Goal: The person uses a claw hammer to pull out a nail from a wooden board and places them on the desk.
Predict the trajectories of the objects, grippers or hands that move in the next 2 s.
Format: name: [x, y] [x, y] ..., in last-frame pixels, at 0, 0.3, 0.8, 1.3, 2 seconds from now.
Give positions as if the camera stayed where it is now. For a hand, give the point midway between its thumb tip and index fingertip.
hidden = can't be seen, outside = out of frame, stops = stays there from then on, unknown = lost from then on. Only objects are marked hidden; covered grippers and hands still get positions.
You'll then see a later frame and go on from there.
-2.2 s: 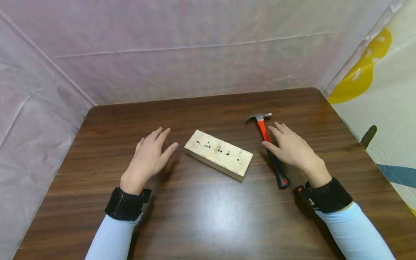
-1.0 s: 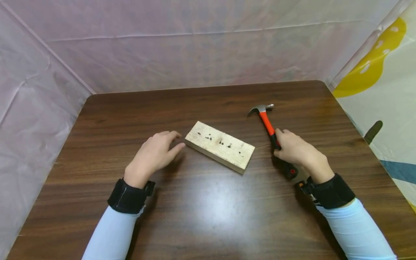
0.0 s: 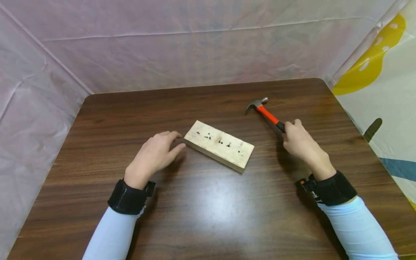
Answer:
red and black claw hammer: [281, 127] [279, 125] [270, 123] [258, 125] [249, 132]
left hand: [182, 141] [183, 141] [188, 137] [196, 124] [210, 121]
right hand: [281, 132] [280, 129] [272, 126] [259, 128] [251, 135]

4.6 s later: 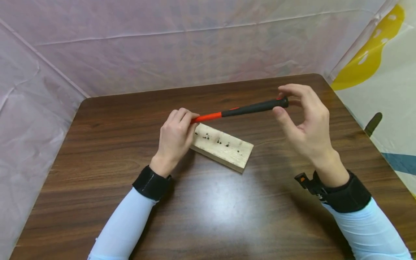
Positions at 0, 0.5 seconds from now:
red and black claw hammer: [229, 113] [218, 100]
right hand: [275, 97] [268, 102]

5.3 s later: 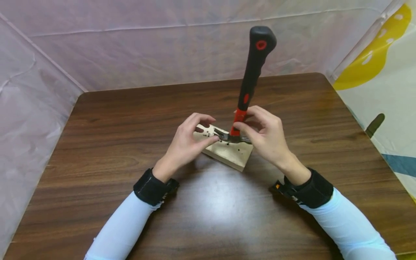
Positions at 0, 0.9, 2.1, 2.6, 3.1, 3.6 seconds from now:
red and black claw hammer: [244, 103] [256, 103] [239, 111] [235, 112] [240, 112] [250, 114]
left hand: [215, 130] [198, 131] stops
right hand: [234, 121] [248, 123] [240, 129] [235, 129] [236, 127] [243, 129]

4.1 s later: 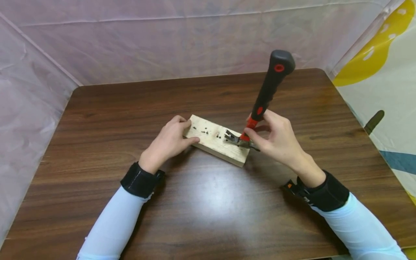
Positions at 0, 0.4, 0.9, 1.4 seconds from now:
red and black claw hammer: [258, 113] [268, 114] [274, 118] [282, 121]
right hand: [245, 127] [250, 128] [254, 130] [257, 132]

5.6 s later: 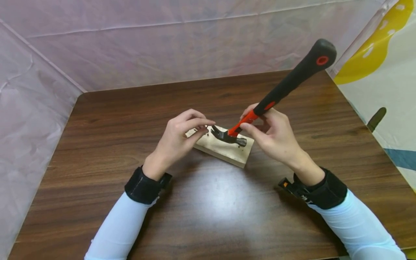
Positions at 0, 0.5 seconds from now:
small dark nail: [206, 128] [198, 124]
left hand: [209, 127] [200, 122]

